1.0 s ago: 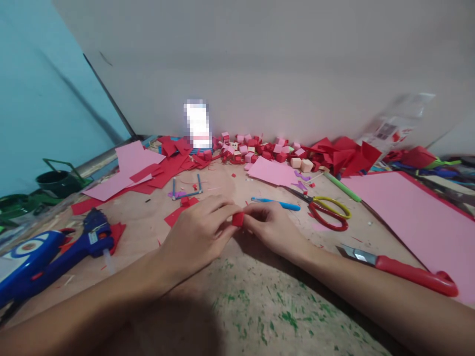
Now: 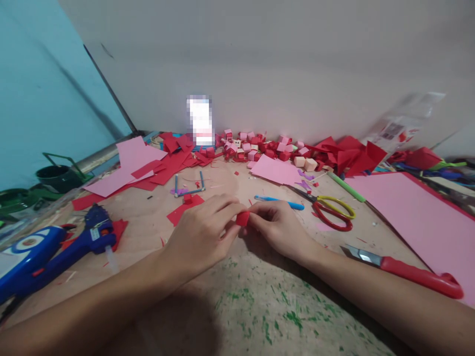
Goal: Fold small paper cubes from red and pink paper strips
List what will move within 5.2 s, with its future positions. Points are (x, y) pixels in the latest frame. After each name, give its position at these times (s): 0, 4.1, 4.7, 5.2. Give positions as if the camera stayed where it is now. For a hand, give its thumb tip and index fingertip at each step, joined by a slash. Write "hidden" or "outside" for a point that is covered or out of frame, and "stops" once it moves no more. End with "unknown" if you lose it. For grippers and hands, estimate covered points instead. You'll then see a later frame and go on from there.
right hand: (246, 218)/(244, 235) (250, 218)/(249, 232) (249, 217)/(249, 231) (238, 210)/(236, 211)

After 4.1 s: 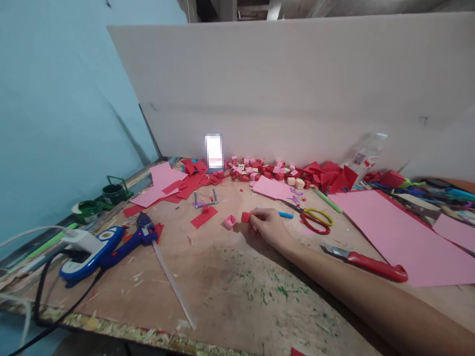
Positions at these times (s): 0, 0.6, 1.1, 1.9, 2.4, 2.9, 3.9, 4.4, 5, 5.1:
small red folded paper cube: (246, 218) (246, 217) (250, 217) (231, 201) (233, 216) (235, 219) (243, 212) (244, 217) (246, 222) (246, 223)
right hand: (252, 221)/(251, 231) (252, 221)/(251, 230) (243, 216)/(242, 217) (244, 219)/(240, 214) (233, 225)/(233, 223) (236, 226)/(232, 223) (245, 218)/(242, 212) (244, 217)/(242, 218) (246, 222)/(242, 228) (247, 222)/(243, 228)

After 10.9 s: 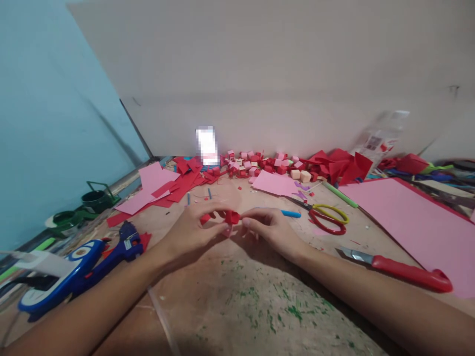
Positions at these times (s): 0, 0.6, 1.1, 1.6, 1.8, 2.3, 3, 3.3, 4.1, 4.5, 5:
small red folded paper cube: (232, 218) (238, 228) (240, 231) (241, 231) (242, 232) (242, 231) (232, 220) (229, 228) (235, 229) stops
left hand: (232, 226)/(236, 221) (236, 234)/(243, 227) (237, 235)/(245, 231) (239, 232)/(245, 232) (241, 233)/(245, 235) (239, 230)/(247, 235) (231, 218)/(231, 212) (233, 223)/(234, 222) (235, 227)/(236, 225) (237, 228)/(235, 228) (237, 230)/(234, 230)
right hand: (240, 221)/(235, 226) (242, 227)/(238, 238) (242, 232)/(240, 242) (241, 232)/(238, 243) (242, 233)/(242, 246) (243, 233)/(239, 244) (247, 222)/(240, 218) (239, 244)/(228, 239) (244, 242)/(236, 242) (244, 245)/(237, 247) (243, 244)/(237, 250)

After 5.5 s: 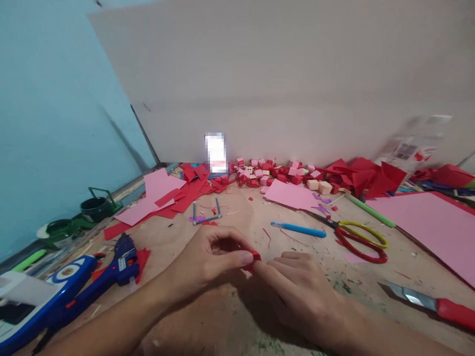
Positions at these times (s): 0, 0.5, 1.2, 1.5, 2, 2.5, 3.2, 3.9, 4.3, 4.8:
small red folded paper cube: (253, 259) (252, 259) (252, 252) (252, 250) (239, 243) (226, 234) (245, 250) (255, 245) (256, 246) (255, 240)
left hand: (258, 258)/(254, 257) (257, 257)/(254, 258) (255, 247)/(252, 247) (254, 246)/(252, 246) (237, 236)/(244, 242) (228, 227)/(229, 234) (250, 243)/(253, 252) (258, 250)/(260, 255) (259, 251)/(261, 256) (249, 252)/(253, 226)
right hand: (264, 277)/(253, 285) (264, 277)/(255, 287) (276, 267)/(271, 272) (274, 256)/(266, 252) (269, 245)/(256, 243) (262, 246)/(254, 240) (252, 254)/(252, 248) (257, 254)/(253, 245) (258, 254)/(252, 245) (258, 254)/(250, 235)

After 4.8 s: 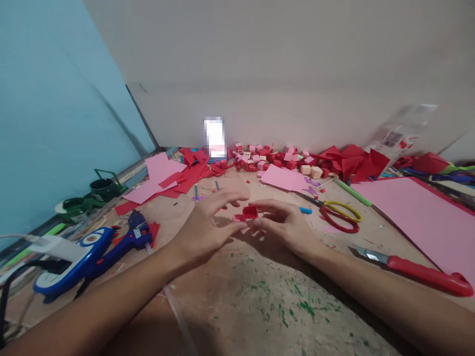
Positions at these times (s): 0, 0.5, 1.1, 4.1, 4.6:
small red folded paper cube: (250, 213) (248, 217) (243, 223) (212, 211) (212, 211)
left hand: (245, 222)/(249, 201) (250, 226)/(253, 214) (236, 221)/(236, 228) unknown
right hand: (252, 223)/(246, 209) (249, 224)/(244, 211) (245, 232)/(236, 224) (253, 214)/(249, 219) (254, 215)/(248, 219)

